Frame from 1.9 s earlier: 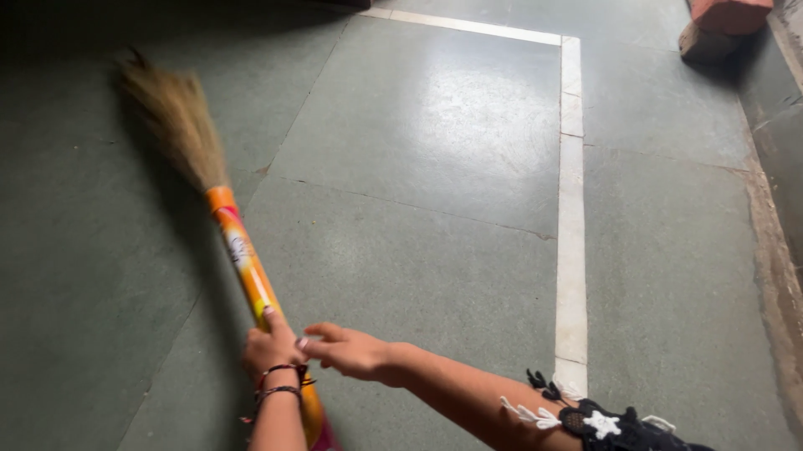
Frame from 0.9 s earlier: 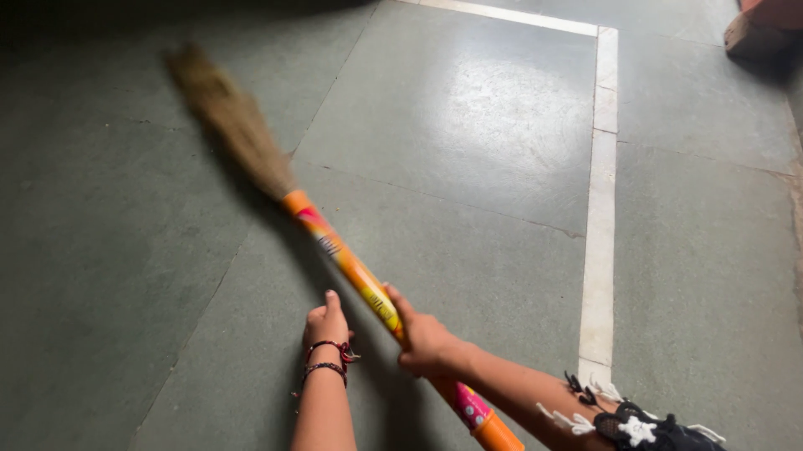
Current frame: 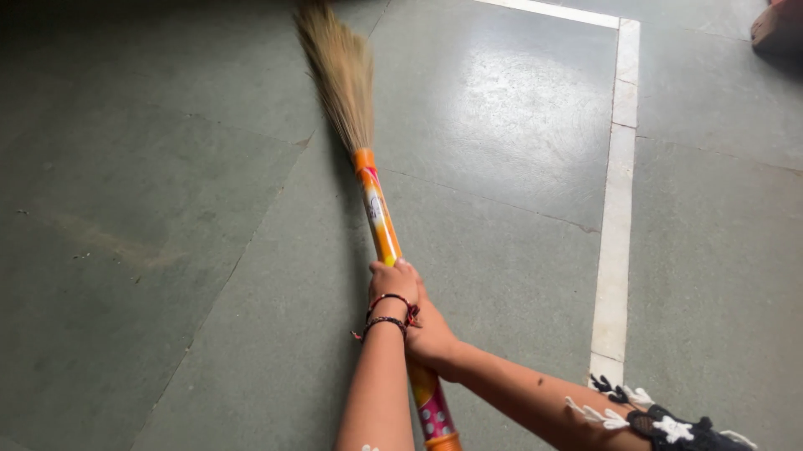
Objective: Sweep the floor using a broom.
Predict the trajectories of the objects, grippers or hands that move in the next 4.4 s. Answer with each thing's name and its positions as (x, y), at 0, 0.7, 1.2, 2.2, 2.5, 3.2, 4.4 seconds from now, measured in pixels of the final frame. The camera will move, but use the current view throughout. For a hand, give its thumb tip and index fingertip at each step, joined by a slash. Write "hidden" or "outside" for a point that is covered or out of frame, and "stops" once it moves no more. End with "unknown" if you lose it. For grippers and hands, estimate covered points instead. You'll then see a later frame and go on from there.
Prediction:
grass broom with orange handle: (375, 204) (222, 304) (407, 198) (331, 213) (352, 211) (220, 314) (190, 261)
left hand: (401, 259)/(385, 270) (273, 314)/(304, 345) (430, 264)/(408, 262) (380, 256)/(344, 263) (373, 263)/(374, 281) (269, 309)/(263, 332) (259, 273)/(225, 295)
right hand: (387, 321)/(408, 245) (347, 392)/(309, 323) (443, 323)/(455, 255) (406, 344)/(394, 268) (405, 334)/(407, 257) (364, 396)/(315, 334) (298, 359)/(285, 306)

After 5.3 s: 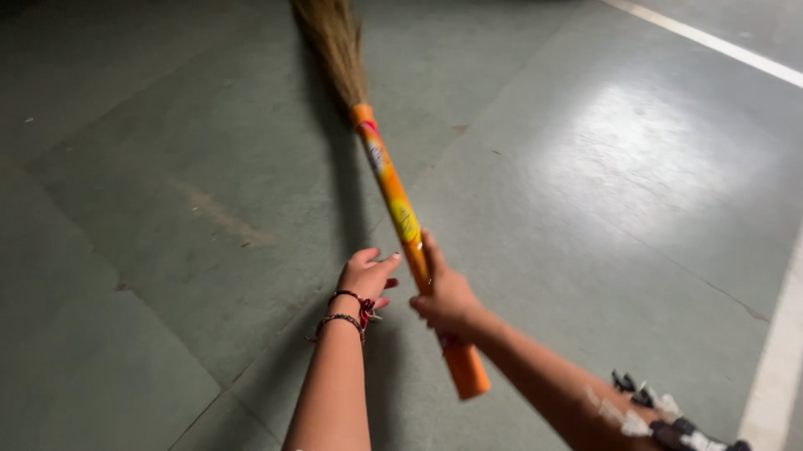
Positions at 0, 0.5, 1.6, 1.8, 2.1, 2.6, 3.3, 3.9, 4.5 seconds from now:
grass broom with orange handle: (376, 153) (206, 215) (235, 230) (167, 294) (120, 367) (242, 242) (261, 330) (241, 294) (342, 266)
left hand: (393, 254)/(372, 252) (289, 297)/(278, 303) (310, 295)/(270, 287) (273, 327)/(242, 341) (227, 362)/(220, 386) (330, 285)/(315, 288) (292, 328)/(244, 317) (297, 299)/(226, 275) (375, 277)/(360, 257)
right hand: (414, 298)/(430, 227) (336, 333)/(309, 255) (322, 379)/(322, 296) (323, 404)/(285, 330) outside/(253, 387) (361, 369)/(333, 293) (389, 411)/(355, 350) (347, 372)/(318, 310) (421, 354)/(402, 289)

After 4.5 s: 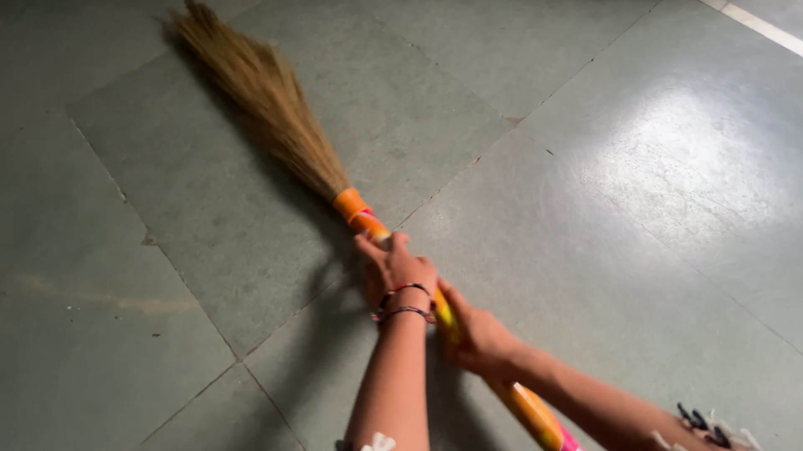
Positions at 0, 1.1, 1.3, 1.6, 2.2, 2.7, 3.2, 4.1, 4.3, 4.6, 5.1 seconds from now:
grass broom with orange handle: (383, 244) (287, 326) (286, 342) (226, 394) (119, 438) (214, 347) outside (91, 375) (46, 390) outside outside
left hand: (415, 261)/(402, 238) (313, 386)/(300, 338) (322, 390)/(300, 348) (277, 425)/(244, 385) (202, 443)/(145, 416) (252, 402)/(219, 406) outside (168, 385)/(188, 383) (148, 398)/(135, 429) outside (184, 406)/(169, 441)
right hand: (454, 346)/(441, 277) outside/(294, 430) outside/(322, 413) outside/(298, 425) outside (304, 436)/(283, 352) outside outside/(202, 422) outside/(171, 413) outside outside

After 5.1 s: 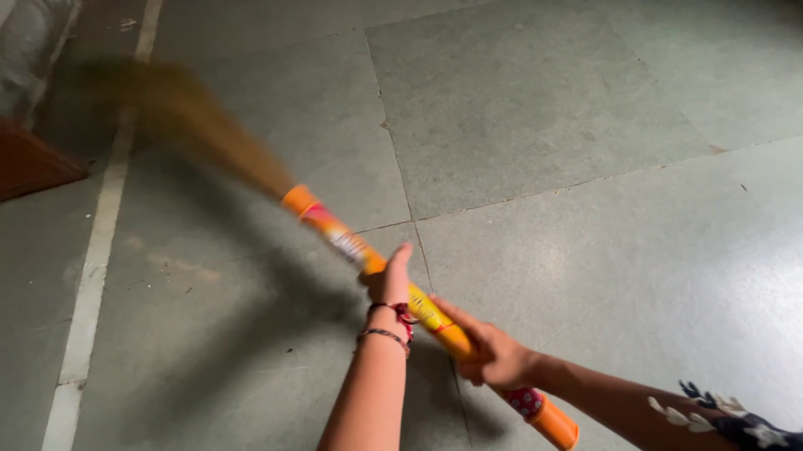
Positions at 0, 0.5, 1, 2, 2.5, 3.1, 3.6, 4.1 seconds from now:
grass broom with orange handle: (343, 239) (425, 201) (323, 275) (497, 201) (351, 198) (611, 168) (500, 169) (358, 194)
left hand: (405, 245)/(372, 268) (451, 273)/(416, 273) (374, 275)/(363, 302) (482, 292)/(462, 297) (399, 270)/(383, 286) (510, 280)/(505, 283) (455, 283)/(453, 287) (402, 259)/(408, 270)
right hand: (469, 370)/(435, 297) (480, 348)/(477, 268) (449, 401)/(412, 324) (446, 334)/(485, 286) (409, 321)/(417, 257) (527, 271)/(586, 247) (501, 310)/(528, 243) (420, 330)/(422, 275)

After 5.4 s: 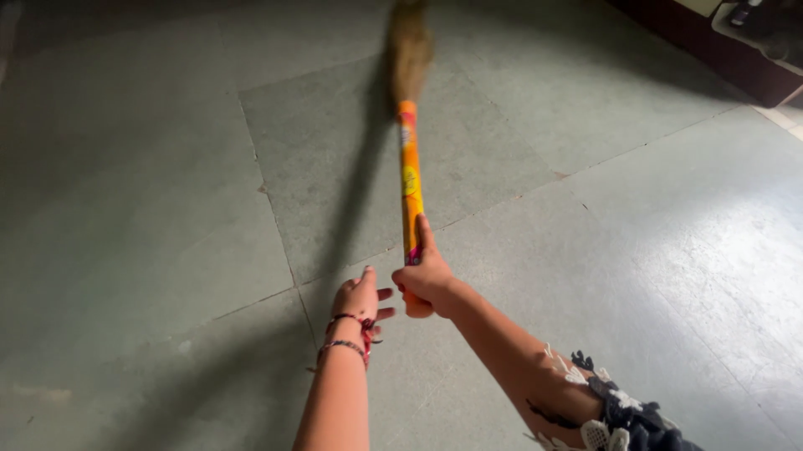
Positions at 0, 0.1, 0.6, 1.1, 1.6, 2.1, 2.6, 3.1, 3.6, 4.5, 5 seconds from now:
grass broom with orange handle: (408, 135) (377, 145) (187, 242) (376, 111) (403, 105) (271, 114) (94, 245) (134, 219) (339, 203) (450, 176) (535, 226)
left hand: (369, 267)/(378, 280) (356, 268)/(363, 281) (303, 296)/(288, 334) (380, 245)/(390, 247) (368, 245)/(376, 247) (315, 263)/(327, 268) (211, 325)/(221, 338) (230, 290)/(228, 295) (330, 317)/(311, 323) (398, 286)/(381, 300) (460, 318)/(442, 316)
right hand: (399, 277)/(430, 216) (400, 288)/(415, 220) (312, 373)/(300, 315) (386, 253)/(406, 218) (384, 245)/(416, 192) (341, 260)/(335, 195) (255, 363)/(222, 292) (276, 394)/(269, 312) (335, 324)/(351, 269) (395, 253)/(397, 261) (467, 277)/(519, 268)

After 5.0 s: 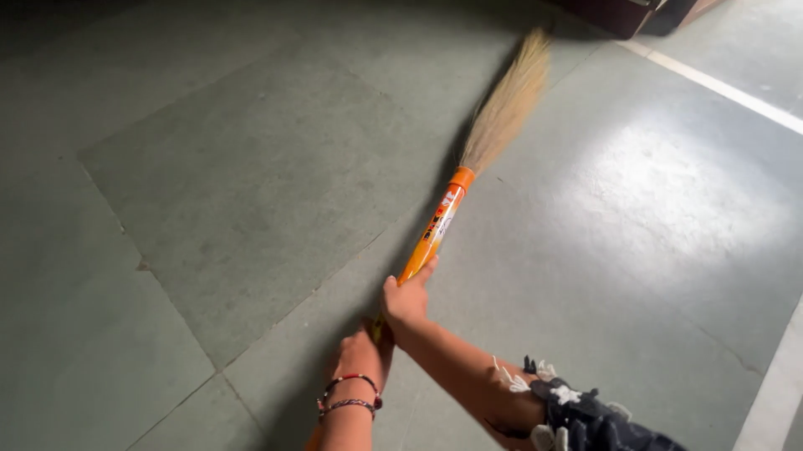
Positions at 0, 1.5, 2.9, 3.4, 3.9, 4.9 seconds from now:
grass broom with orange handle: (444, 215) (771, 287) (673, 361) outside (643, 361) (582, 340)
left hand: (390, 328)/(373, 329) (685, 386)/(690, 379) (655, 346)/(615, 337) (678, 413)/(668, 403) (560, 382)/(535, 355) (515, 344)/(509, 321)
right hand: (391, 281)/(440, 259) (710, 403)/(786, 366) outside/(760, 447) outside outside/(684, 418) outside/(629, 393)

